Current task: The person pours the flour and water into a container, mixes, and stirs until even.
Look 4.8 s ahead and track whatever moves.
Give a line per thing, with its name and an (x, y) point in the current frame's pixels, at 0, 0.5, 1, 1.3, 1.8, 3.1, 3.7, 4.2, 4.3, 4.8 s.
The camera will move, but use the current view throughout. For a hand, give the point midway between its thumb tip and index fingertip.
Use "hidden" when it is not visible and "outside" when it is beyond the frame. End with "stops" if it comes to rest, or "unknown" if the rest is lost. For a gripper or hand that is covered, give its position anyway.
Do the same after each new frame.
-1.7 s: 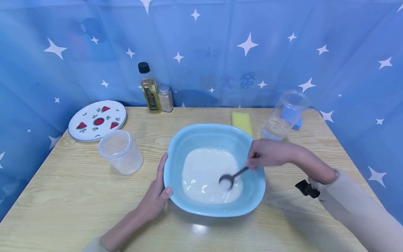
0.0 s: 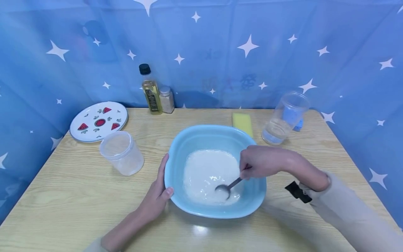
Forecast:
dark long-handled spoon: (234, 183) (213, 160) (245, 168) (225, 156) (236, 188) (206, 154) (212, 178) (236, 149) (227, 148) (216, 187)
right hand: (250, 179) (231, 167) (263, 166) (240, 159) (257, 185) (221, 155) (230, 173) (248, 150) (241, 149) (233, 180)

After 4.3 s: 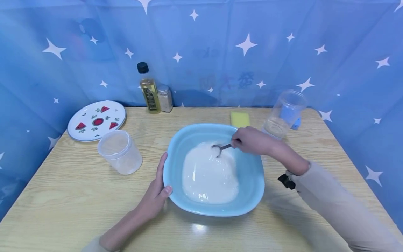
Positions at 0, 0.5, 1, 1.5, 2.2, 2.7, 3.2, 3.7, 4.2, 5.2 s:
dark long-handled spoon: (225, 146) (215, 185) (226, 155) (238, 169) (232, 179) (204, 168) (205, 174) (206, 180) (234, 159) (211, 167)
right hand: (239, 148) (232, 178) (242, 156) (254, 164) (247, 175) (222, 174) unknown

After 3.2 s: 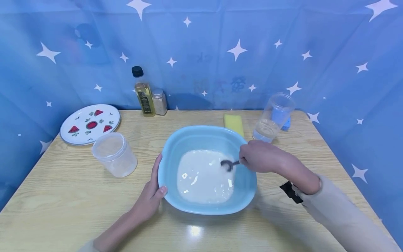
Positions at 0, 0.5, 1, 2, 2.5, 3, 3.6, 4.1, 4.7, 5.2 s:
dark long-handled spoon: (199, 173) (200, 179) (227, 158) (205, 166) (228, 154) (207, 187) (226, 153) (210, 188) (231, 158) (201, 183)

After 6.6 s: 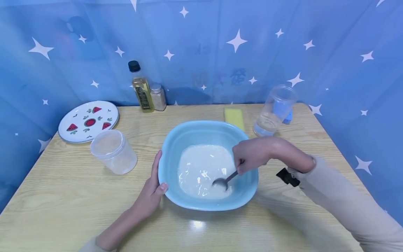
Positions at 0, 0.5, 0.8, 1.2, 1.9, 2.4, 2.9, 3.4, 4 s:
dark long-handled spoon: (230, 177) (208, 152) (207, 177) (235, 148) (237, 152) (229, 160) (231, 157) (233, 150) (214, 160)
right hand: (251, 167) (223, 158) (226, 181) (251, 155) (243, 147) (236, 150) (239, 150) (242, 148) (226, 155)

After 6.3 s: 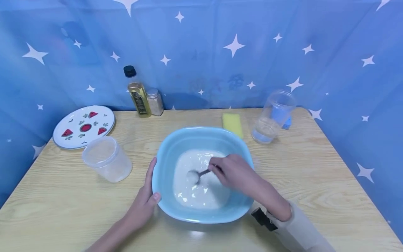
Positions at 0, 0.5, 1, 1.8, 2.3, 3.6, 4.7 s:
dark long-handled spoon: (204, 172) (218, 167) (225, 161) (214, 159) (208, 171) (205, 167) (248, 167)
right hand: (217, 172) (230, 168) (236, 160) (225, 162) (221, 170) (219, 169) (265, 168)

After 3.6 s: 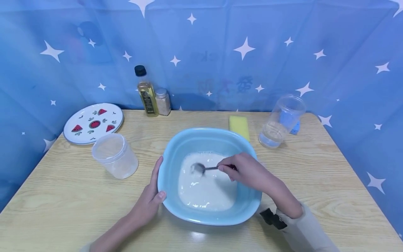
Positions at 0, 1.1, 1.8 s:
dark long-handled spoon: (211, 168) (255, 170) (264, 170)
right hand: (225, 171) (273, 172) (283, 174)

